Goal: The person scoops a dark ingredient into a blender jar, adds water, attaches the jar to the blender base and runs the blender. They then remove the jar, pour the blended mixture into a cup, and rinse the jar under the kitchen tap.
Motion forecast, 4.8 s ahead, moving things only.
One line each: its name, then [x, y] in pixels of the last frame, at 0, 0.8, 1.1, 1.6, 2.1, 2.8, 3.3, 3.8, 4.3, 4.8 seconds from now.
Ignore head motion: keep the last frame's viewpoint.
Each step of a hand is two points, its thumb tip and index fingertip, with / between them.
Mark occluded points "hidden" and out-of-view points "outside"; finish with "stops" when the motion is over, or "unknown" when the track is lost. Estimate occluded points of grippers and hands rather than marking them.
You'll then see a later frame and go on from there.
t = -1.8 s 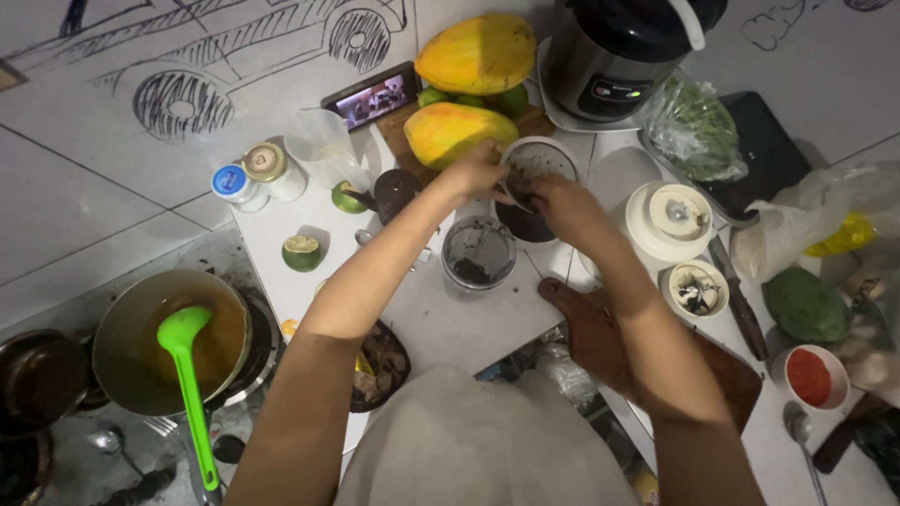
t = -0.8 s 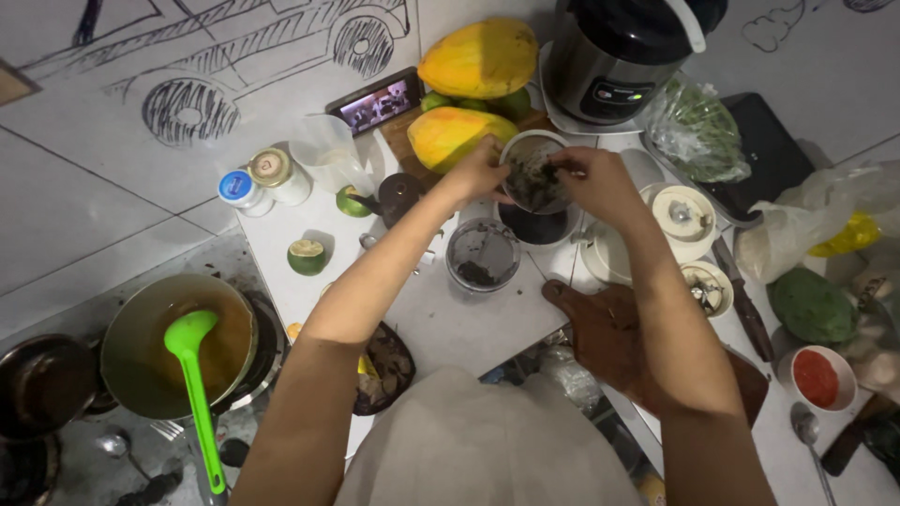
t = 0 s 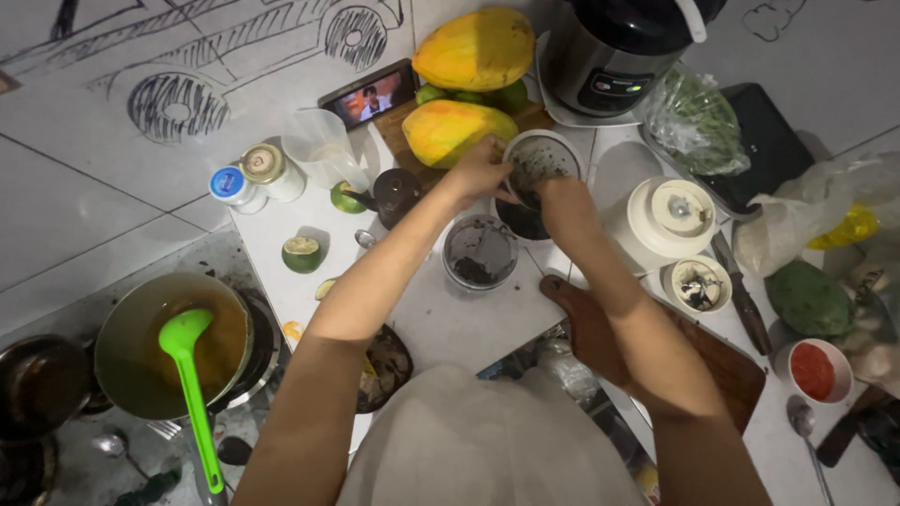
small round mesh strainer: [541, 166] [549, 162] [551, 170] [547, 150] [531, 164] [525, 173] [489, 177] [454, 174] [460, 207] [477, 242]
clear plastic blender jar: [480, 253] [480, 253] [480, 253] [480, 253] [480, 253] [480, 253] [480, 253] [489, 259] [585, 286] [681, 352]
left hand: [514, 165]/[512, 151] [519, 159]/[517, 144] [522, 168]/[520, 153] [511, 151]/[509, 137] [498, 164]/[497, 143] [495, 169]/[492, 155] [451, 192]/[450, 174] [423, 203]/[415, 183] [434, 231]/[427, 221] [463, 266]/[452, 257]
right hand: [544, 197]/[531, 194] [555, 199]/[543, 189] [557, 207]/[544, 201] [564, 173]/[551, 161] [556, 162]/[549, 146] [484, 260]/[470, 245] [473, 268]/[463, 254] [504, 246]/[520, 224] [626, 278]/[617, 252] [729, 345]/[732, 316]

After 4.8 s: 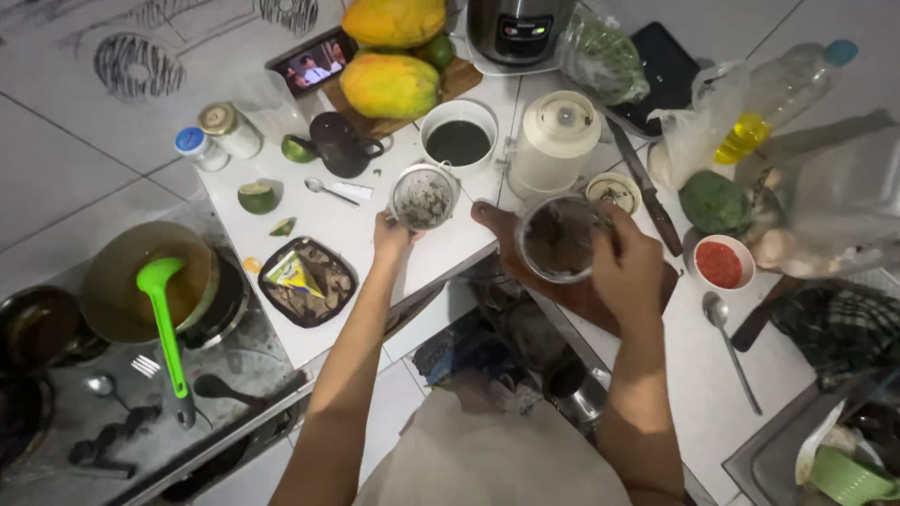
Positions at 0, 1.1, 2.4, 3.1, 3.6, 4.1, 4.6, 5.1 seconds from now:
clear plastic blender jar: [561, 240] [790, 424] outside outside outside outside outside outside
left hand: [406, 217]/[396, 211] [729, 474]/[804, 373] outside outside outside outside outside outside
right hand: [598, 227]/[600, 202] [850, 446]/[845, 415] outside outside outside outside outside outside

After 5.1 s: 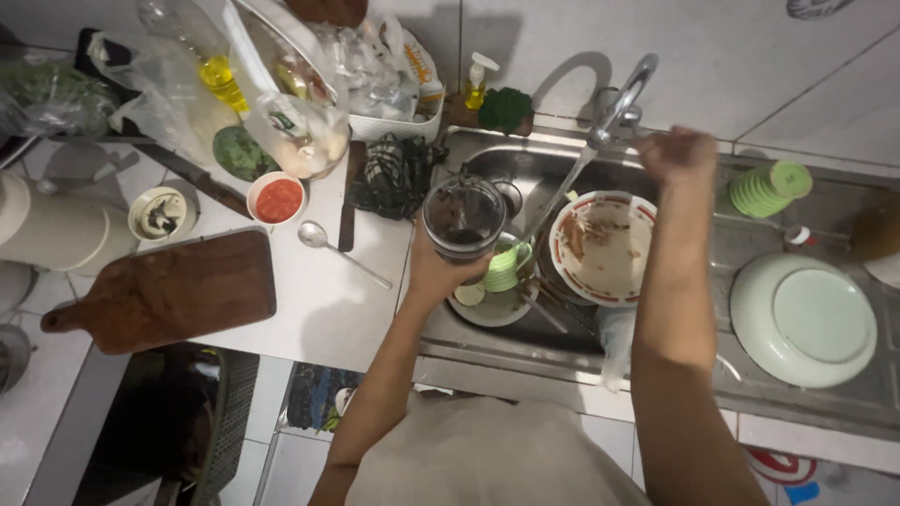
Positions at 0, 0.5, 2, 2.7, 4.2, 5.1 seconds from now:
small round mesh strainer: [8, 357] [8, 357] [8, 357] [8, 357] outside outside
clear plastic blender jar: [463, 219] [465, 221] [30, 395] outside outside outside
cream blender blade lid: [162, 214] [162, 214] [162, 214] [162, 214] [162, 214] [33, 233]
left hand: [490, 257]/[444, 197] [492, 259]/[445, 199] [76, 432]/outside outside outside outside
right hand: [685, 120]/[674, 125] [591, 182]/[586, 178] outside outside outside outside

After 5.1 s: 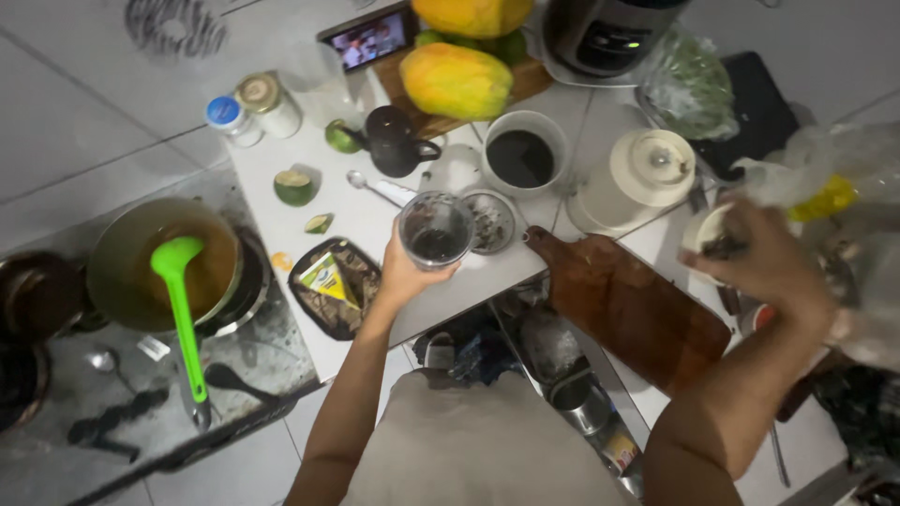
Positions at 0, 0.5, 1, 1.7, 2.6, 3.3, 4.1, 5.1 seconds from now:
clear plastic blender jar: [435, 232] [433, 230] [426, 228] [454, 232] stops
cream blender blade lid: [719, 239] [454, 187] [448, 205] [482, 214] [482, 221] [477, 218] [491, 221] [481, 213]
left hand: [457, 265]/[421, 207] [450, 263]/[427, 193] [446, 258]/[425, 188] [471, 265]/[453, 187] stops
right hand: [681, 262]/[719, 205] [435, 225]/[461, 146] [433, 254]/[456, 175] [498, 256]/[439, 205] [503, 236]/[439, 227] [495, 250]/[439, 227] [516, 257]/[449, 225] [485, 261]/[443, 196]

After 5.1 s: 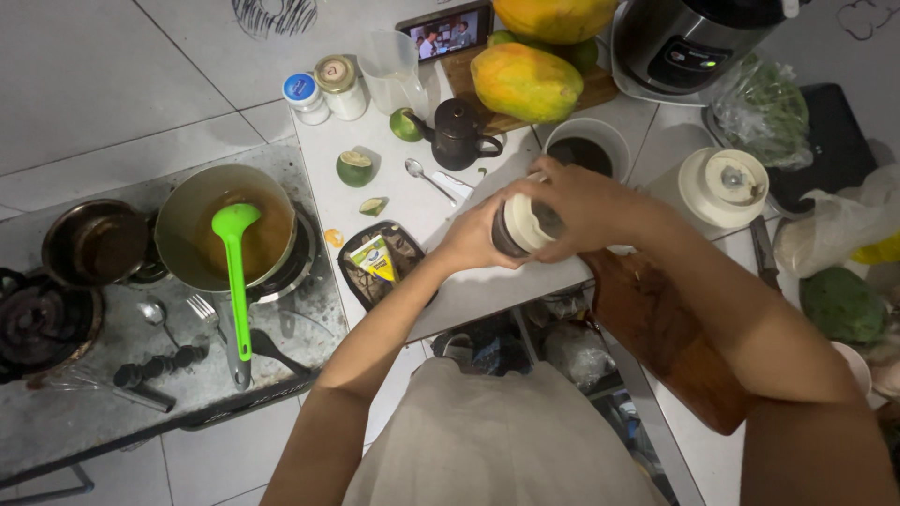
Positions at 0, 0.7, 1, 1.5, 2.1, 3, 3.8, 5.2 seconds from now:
right hand: [544, 263]/[507, 193] [531, 234]/[550, 178] [547, 257]/[503, 196] [534, 231]/[506, 191] [546, 238]/[572, 193] [547, 257]/[509, 203] [527, 204]/[567, 185] [543, 247]/[512, 187]

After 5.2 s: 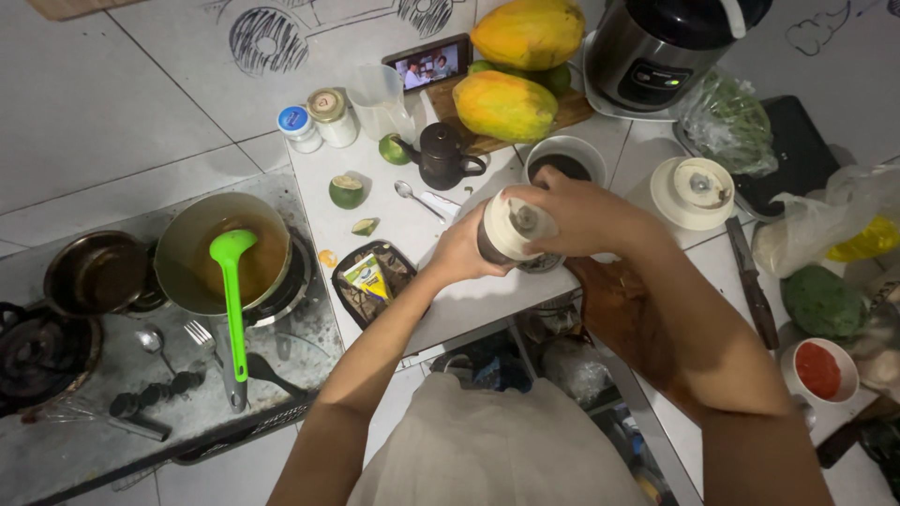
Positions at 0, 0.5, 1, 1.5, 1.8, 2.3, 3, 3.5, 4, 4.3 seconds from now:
clear plastic blender jar: [495, 239] [486, 248] [498, 241] [495, 245] [493, 241] [481, 230] [761, 247] [856, 236] outside [861, 126]
cream blender blade lid: [519, 222] [510, 236] [522, 227] [523, 233] [518, 230] [482, 183] [647, 197] [717, 213] [776, 209] [762, 206]
left hand: [513, 270]/[500, 195] [502, 281]/[503, 208] [521, 274]/[504, 206] [514, 279]/[508, 208] [515, 273]/[498, 205] [504, 246]/[470, 191] [616, 218]/[640, 214] [679, 205]/[740, 229] [694, 261]/[683, 249] [715, 214]/[702, 176]
right hand: [533, 256]/[501, 199] [509, 265]/[495, 212] [510, 221]/[523, 191] [519, 251]/[515, 207] [510, 230]/[517, 197] [587, 231]/[583, 217] [842, 305]/[813, 246] [894, 283]/outside [874, 147]/outside [825, 128]/outside

